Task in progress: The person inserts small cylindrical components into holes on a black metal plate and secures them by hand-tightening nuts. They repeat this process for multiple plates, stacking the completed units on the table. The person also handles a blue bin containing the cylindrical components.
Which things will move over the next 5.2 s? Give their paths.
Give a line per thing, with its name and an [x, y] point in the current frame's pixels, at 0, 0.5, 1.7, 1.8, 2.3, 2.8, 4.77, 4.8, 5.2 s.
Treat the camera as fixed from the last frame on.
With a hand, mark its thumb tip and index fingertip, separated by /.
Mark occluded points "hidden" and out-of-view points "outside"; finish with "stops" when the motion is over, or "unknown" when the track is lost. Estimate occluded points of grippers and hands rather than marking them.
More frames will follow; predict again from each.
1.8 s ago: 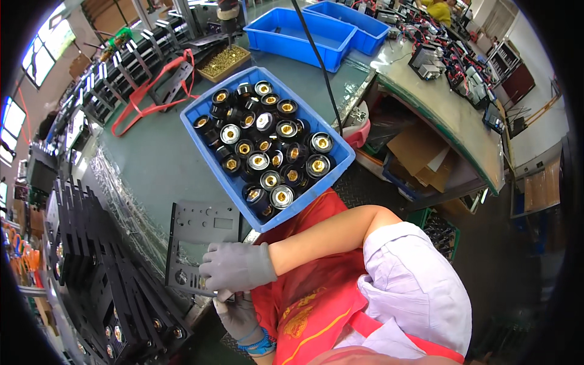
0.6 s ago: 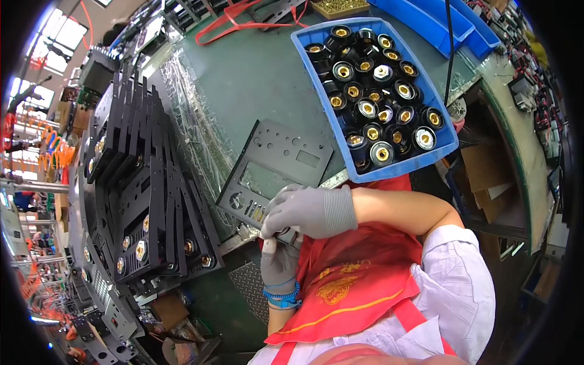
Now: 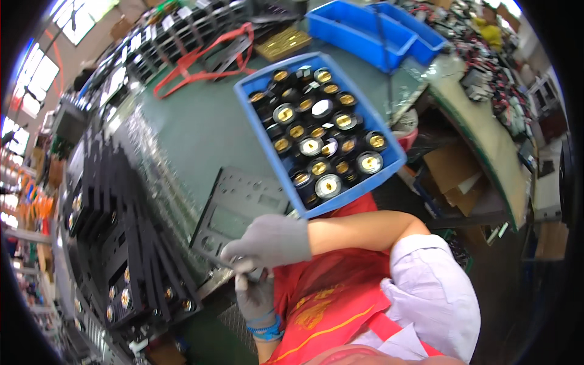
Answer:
black cylindrical connector with brass core: hidden hidden hidden hidden hidden hidden [262, 260] [264, 261] [237, 255]
left hand: [237, 279]/[238, 260] [233, 275]/[237, 257] [233, 275]/[237, 256] [235, 278]/[238, 259] [241, 274]/[244, 254] [240, 276]/[245, 255] [272, 276]/[244, 265] [277, 276]/[247, 266] [238, 271]/[225, 261]
right hand: [255, 272]/[242, 261] [250, 266]/[241, 259] [247, 271]/[233, 264] [257, 272]/[240, 269] [261, 261]/[242, 262] [257, 266]/[238, 264] [280, 268]/[245, 252] [282, 266]/[247, 250] [253, 263]/[229, 243]

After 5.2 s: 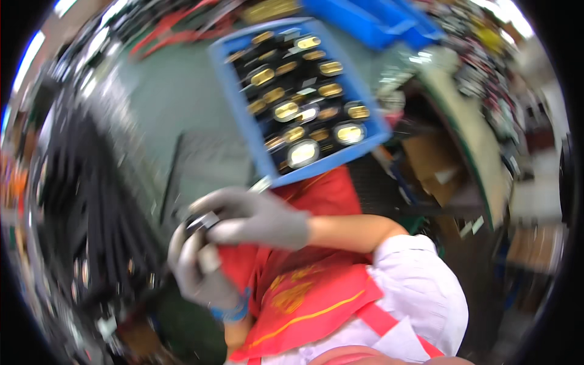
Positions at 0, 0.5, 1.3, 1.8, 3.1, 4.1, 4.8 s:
black metal plate with cutouts: [208, 178] [208, 178] [208, 178] [208, 178] [214, 203] [229, 211] [239, 200]
black cylindrical connector with brass core: hidden hidden hidden hidden hidden [282, 233] [296, 221]
black cylindrical connector with brass core: [201, 224] [189, 250] [187, 258] hidden hidden [223, 263] [234, 248]
silver hex nut with black collar: hidden hidden hidden hidden hidden [282, 233] [295, 223]
silver hex nut with black collar: [206, 221] [189, 247] hidden hidden hidden [217, 229] [220, 222]
left hand: [202, 243]/[188, 231] [174, 260]/[174, 236] [185, 262]/[187, 238] [187, 270]/[188, 247] [203, 264]/[204, 235] [220, 273]/[225, 246] [226, 266]/[234, 242]
right hand: [217, 235]/[193, 210] [201, 264]/[190, 247] [206, 270]/[199, 257] [202, 270]/[203, 256] [225, 234]/[218, 219] [233, 239]/[220, 224] [240, 229]/[230, 218]

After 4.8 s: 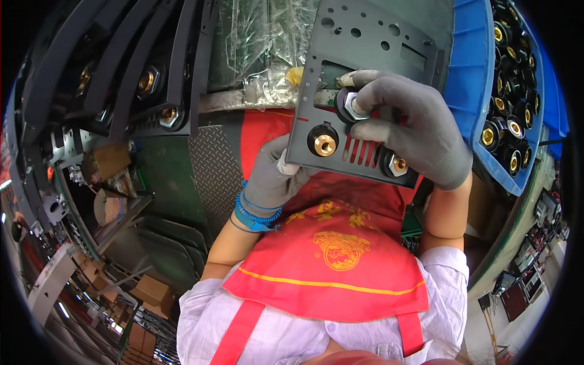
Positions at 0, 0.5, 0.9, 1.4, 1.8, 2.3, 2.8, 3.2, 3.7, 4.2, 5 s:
black metal plate with cutouts: [365, 91] [378, 83] [371, 67] [376, 61] [379, 64] [369, 65] hidden hidden hidden hidden hidden
black cylindrical connector with brass core: [399, 165] hidden hidden hidden hidden hidden hidden hidden [41, 63] [41, 63] hidden
black cylindrical connector with brass core: [323, 142] [331, 129] [333, 123] [335, 115] [337, 109] [303, 120] hidden hidden hidden hidden hidden
silver hex nut with black collar: [396, 165] hidden hidden hidden hidden hidden hidden hidden [47, 65] [47, 65] hidden
silver hex nut with black collar: [352, 105] [352, 111] [326, 121] [333, 116] [328, 119] [301, 121] hidden hidden hidden hidden hidden
left hand: [300, 159]/[319, 131] [303, 139]/[330, 126] [312, 124]/[342, 114] [311, 119]/[343, 113] [304, 119]/[334, 110] [275, 135]/[303, 105] [180, 232]/[160, 98] [200, 130]/[193, 76] [297, 80]/[296, 61] [288, 79]/[287, 59] [306, 125]/[312, 99]
right hand: [360, 131]/[365, 110] [358, 138]/[361, 115] [353, 141]/[338, 120] [342, 136]/[344, 113] [339, 131]/[336, 104] [349, 187]/[354, 158] unknown

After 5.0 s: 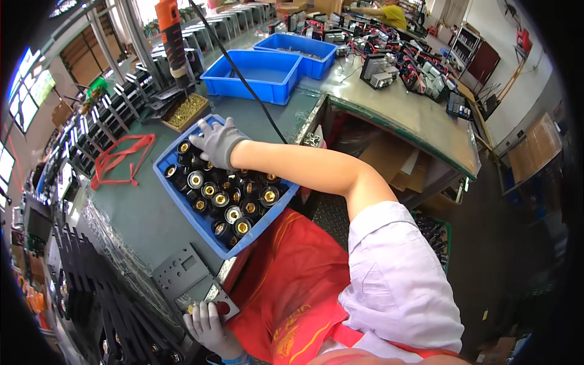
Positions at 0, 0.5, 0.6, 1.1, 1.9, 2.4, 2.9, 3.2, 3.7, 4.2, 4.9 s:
black metal plate with cutouts: [194, 287] [191, 278] [187, 276] [187, 276] [187, 276] [187, 276] [187, 276] [187, 276] [186, 280] [191, 277] [213, 301]
black cylindrical connector with brass core: hidden [193, 154] [183, 192] [197, 318] [206, 315] [203, 322] [202, 337] [202, 344] hidden hidden [242, 316]
silver hex nut with black collar: hidden [193, 154] [183, 192] [195, 315] [207, 310] [198, 315] hidden hidden hidden hidden [204, 282]
left hand: [220, 316]/[208, 307] [231, 308]/[206, 302] [224, 319]/[201, 313] [211, 326]/[200, 320] [214, 325]/[199, 314] [200, 330]/[185, 318] [186, 342]/[180, 324] [189, 348]/[186, 328] [196, 345]/[194, 328] [213, 334]/[214, 320] [239, 329]/[239, 309]
right hand: [205, 155]/[195, 136] [194, 172]/[181, 147] [191, 215]/[172, 195] [205, 317]/[189, 312] [218, 317]/[199, 305] [215, 329]/[197, 316] [229, 346]/[223, 350] [201, 319]/[192, 315] [208, 345]/[202, 338] [202, 319]/[198, 311] [215, 288]/[208, 283]

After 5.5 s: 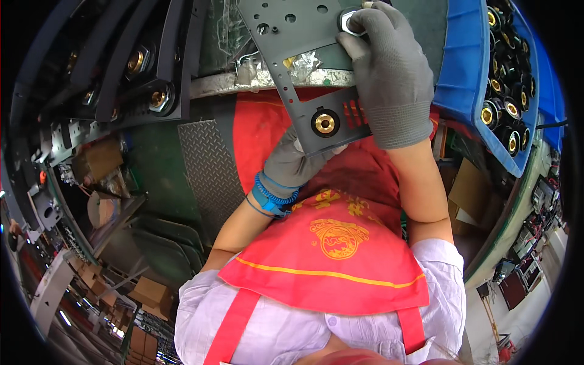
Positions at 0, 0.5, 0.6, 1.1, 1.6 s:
black metal plate with cutouts: [315, 64] [329, 44] [332, 43] [337, 41] [347, 39]
black cylindrical connector with brass core: [325, 122] [307, 110] [307, 105] [313, 106] [298, 105]
silver hex nut with black collar: [352, 23] [307, 89] [306, 102] [311, 104] [305, 104]
left hand: [301, 134]/[326, 111] [266, 121]/[316, 98] [273, 119]/[316, 96] [274, 119]/[317, 96] [257, 119]/[300, 95]
right hand: [351, 34]/[358, 26] [327, 102]/[324, 80] [327, 125]/[318, 102] [331, 126]/[317, 104] [324, 126]/[315, 107]

